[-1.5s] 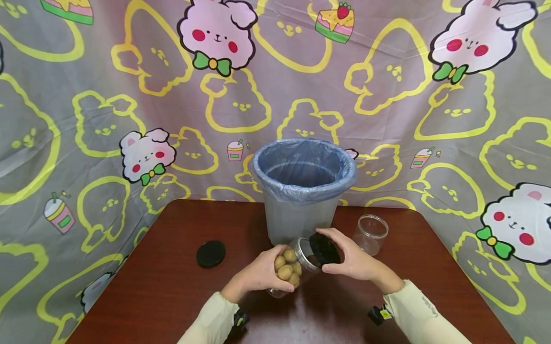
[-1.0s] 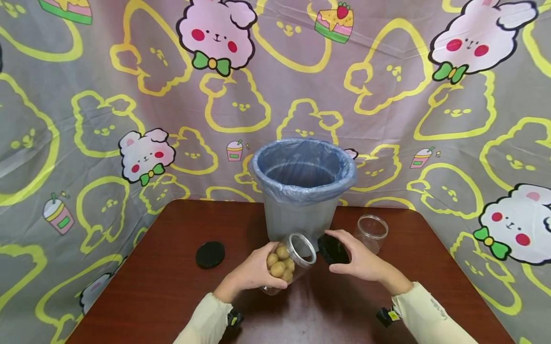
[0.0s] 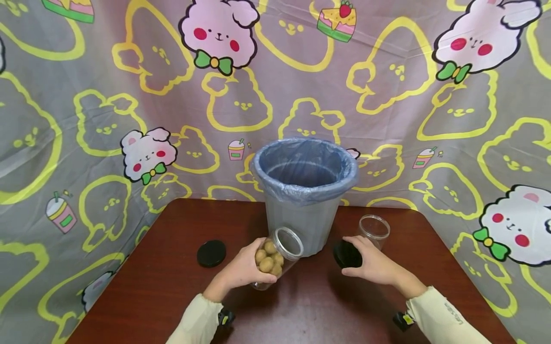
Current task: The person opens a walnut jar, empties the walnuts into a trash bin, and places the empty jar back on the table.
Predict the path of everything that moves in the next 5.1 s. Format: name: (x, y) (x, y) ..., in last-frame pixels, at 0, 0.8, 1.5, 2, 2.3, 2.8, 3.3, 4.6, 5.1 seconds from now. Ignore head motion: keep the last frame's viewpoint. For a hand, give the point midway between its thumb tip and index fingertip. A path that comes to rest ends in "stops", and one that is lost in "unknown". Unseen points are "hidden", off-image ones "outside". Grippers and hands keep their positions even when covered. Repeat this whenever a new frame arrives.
tall clear plastic jar: (275, 258) (268, 254) (267, 254) (267, 253) (267, 253) (267, 253) (267, 252) (266, 249) (261, 241)
round black jar lid: (348, 255) (355, 264) (356, 270) (356, 273) (355, 273) (356, 275) (356, 275) (356, 275) (360, 276)
bunch of walnuts: (269, 260) (262, 256) (261, 256) (261, 255) (261, 255) (261, 255) (261, 254) (260, 251) (256, 244)
right hand: (342, 254) (350, 263) (351, 268) (352, 273) (351, 274) (351, 275) (351, 276) (352, 276) (347, 257)

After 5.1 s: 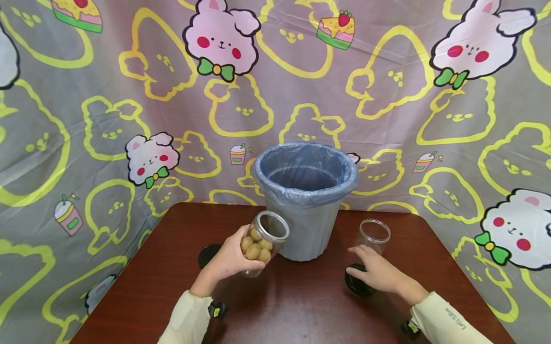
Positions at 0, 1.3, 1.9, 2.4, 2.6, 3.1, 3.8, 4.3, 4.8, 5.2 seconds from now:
tall clear plastic jar: (262, 244) (243, 213) (240, 197) (243, 185) (243, 182) (244, 178) (247, 170) (251, 165) (251, 162) (252, 160)
bunch of walnuts: (257, 247) (239, 217) (236, 200) (238, 188) (238, 184) (238, 179) (241, 171) (244, 167) (248, 168) (251, 165)
left hand: (261, 246) (243, 216) (240, 200) (242, 188) (243, 185) (242, 180) (247, 173) (249, 170) (251, 168) (251, 165)
right hand: (347, 261) (361, 203) (361, 178) (353, 165) stops

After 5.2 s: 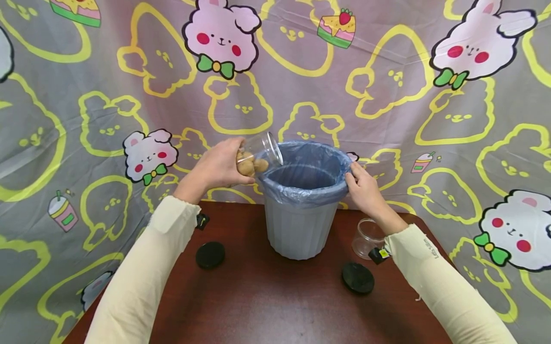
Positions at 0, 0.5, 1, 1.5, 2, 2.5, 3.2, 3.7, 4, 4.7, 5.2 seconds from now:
tall clear plastic jar: (251, 158) (251, 157) (251, 157) (253, 155) (255, 154) (258, 154) (262, 154) stops
bunch of walnuts: (250, 163) (251, 163) (253, 163) (258, 161) (260, 161) (262, 161) (267, 163) (270, 164) stops
left hand: (250, 163) (251, 161) (252, 161) (253, 159) (253, 158) (254, 157) (257, 156) (261, 146) stops

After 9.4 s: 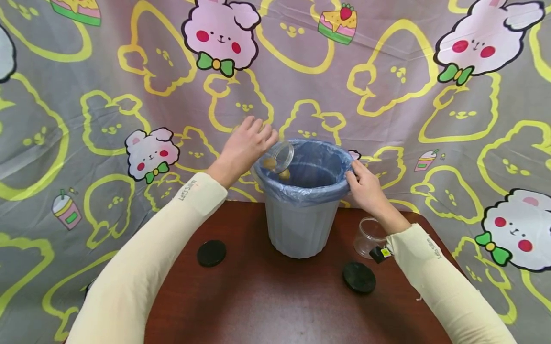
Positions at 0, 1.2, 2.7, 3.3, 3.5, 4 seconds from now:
tall clear plastic jar: (268, 147) (277, 144) (278, 146) (275, 152) (280, 153) (289, 151)
left hand: (264, 137) (282, 136) (279, 134) (274, 143) (278, 143) (287, 141)

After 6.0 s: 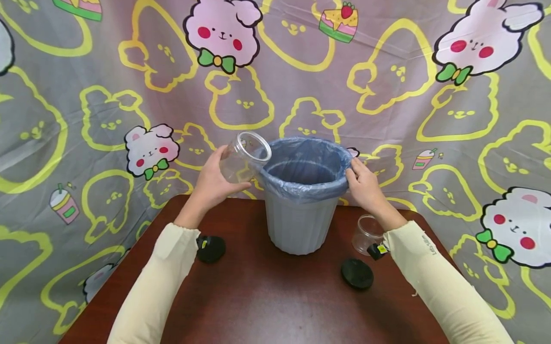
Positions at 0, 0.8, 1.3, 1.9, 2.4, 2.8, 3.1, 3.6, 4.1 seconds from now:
tall clear plastic jar: (242, 162) (235, 187) (232, 201) (234, 218) (238, 223) (245, 226) (246, 229) (247, 233) (247, 236)
left hand: (240, 166) (232, 188) (232, 203) (235, 221) (238, 226) (244, 228) (246, 230) (247, 236) (247, 239)

